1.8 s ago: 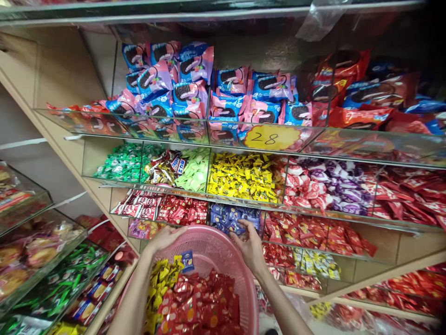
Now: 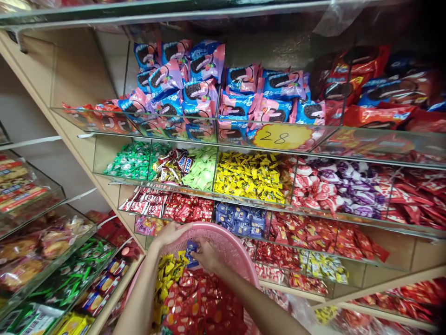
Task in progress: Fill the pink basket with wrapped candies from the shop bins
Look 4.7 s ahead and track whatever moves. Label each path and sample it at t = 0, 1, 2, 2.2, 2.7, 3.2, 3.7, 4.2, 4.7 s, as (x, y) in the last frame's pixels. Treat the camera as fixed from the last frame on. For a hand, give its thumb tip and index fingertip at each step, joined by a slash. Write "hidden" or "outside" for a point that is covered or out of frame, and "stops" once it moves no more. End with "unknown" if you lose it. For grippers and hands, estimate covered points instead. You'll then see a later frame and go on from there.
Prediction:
blue wrapped candy: hidden hidden (238, 238) (213, 248) (200, 255) (202, 254) (192, 264) (189, 264) (187, 265)
right hand: (193, 254)/(193, 244) (257, 228)/(254, 216) (241, 234)/(238, 236) (214, 243)/(216, 249) (202, 254)/(204, 255) (203, 252)/(206, 255) (193, 262)/(195, 260) (194, 263)/(196, 254) (249, 216)/(247, 209)

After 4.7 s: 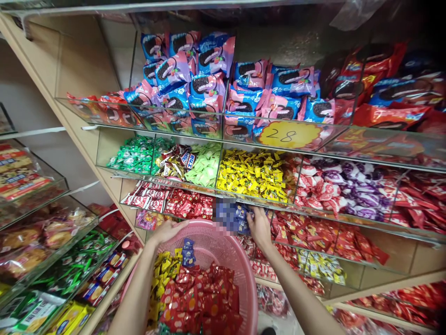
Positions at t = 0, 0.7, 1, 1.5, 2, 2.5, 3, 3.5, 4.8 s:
blue wrapped candy: hidden hidden (250, 212) (227, 227) (215, 249) (205, 258) (205, 255) (201, 251) hidden
right hand: (250, 213)/(248, 207) (248, 207)/(246, 204) (254, 215)/(252, 214) (235, 225)/(236, 227) (216, 243)/(213, 236) (211, 261)/(207, 244) (209, 267)/(209, 248) (201, 253)/(204, 245) unknown

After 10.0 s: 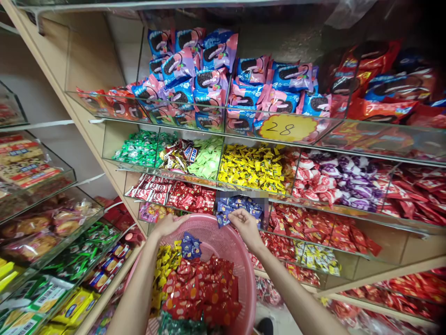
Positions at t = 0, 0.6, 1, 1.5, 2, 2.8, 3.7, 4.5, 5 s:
blue wrapped candy: (224, 217) (196, 245) (191, 245) (190, 249) (193, 248) hidden hidden hidden hidden
right hand: (228, 215)/(231, 217) (203, 243)/(206, 242) (191, 252)/(198, 251) (194, 258)/(196, 259) (201, 246)/(200, 249) (240, 205)/(237, 196) (198, 241)/(186, 232) (208, 237)/(198, 226) (252, 214)/(255, 207)

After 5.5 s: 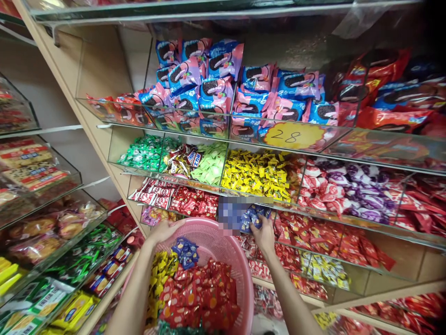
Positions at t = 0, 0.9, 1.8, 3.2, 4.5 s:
blue wrapped candy: (256, 221) (200, 234) (186, 242) hidden hidden
right hand: (253, 223)/(258, 215) (199, 239)/(199, 227) (186, 242)/(187, 232) (242, 216)/(249, 209) (221, 233)/(223, 220)

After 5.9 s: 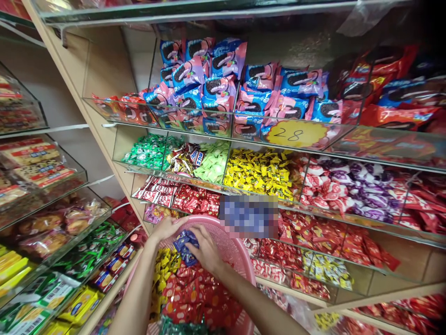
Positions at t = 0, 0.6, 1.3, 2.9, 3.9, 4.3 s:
blue wrapped candy: hidden hidden hidden (250, 209) (228, 233) (227, 234)
right hand: (188, 244)/(187, 228) (248, 203)/(253, 197) (248, 195)/(248, 188) (253, 211)/(251, 206) (232, 237)/(232, 235) (231, 239)/(230, 235)

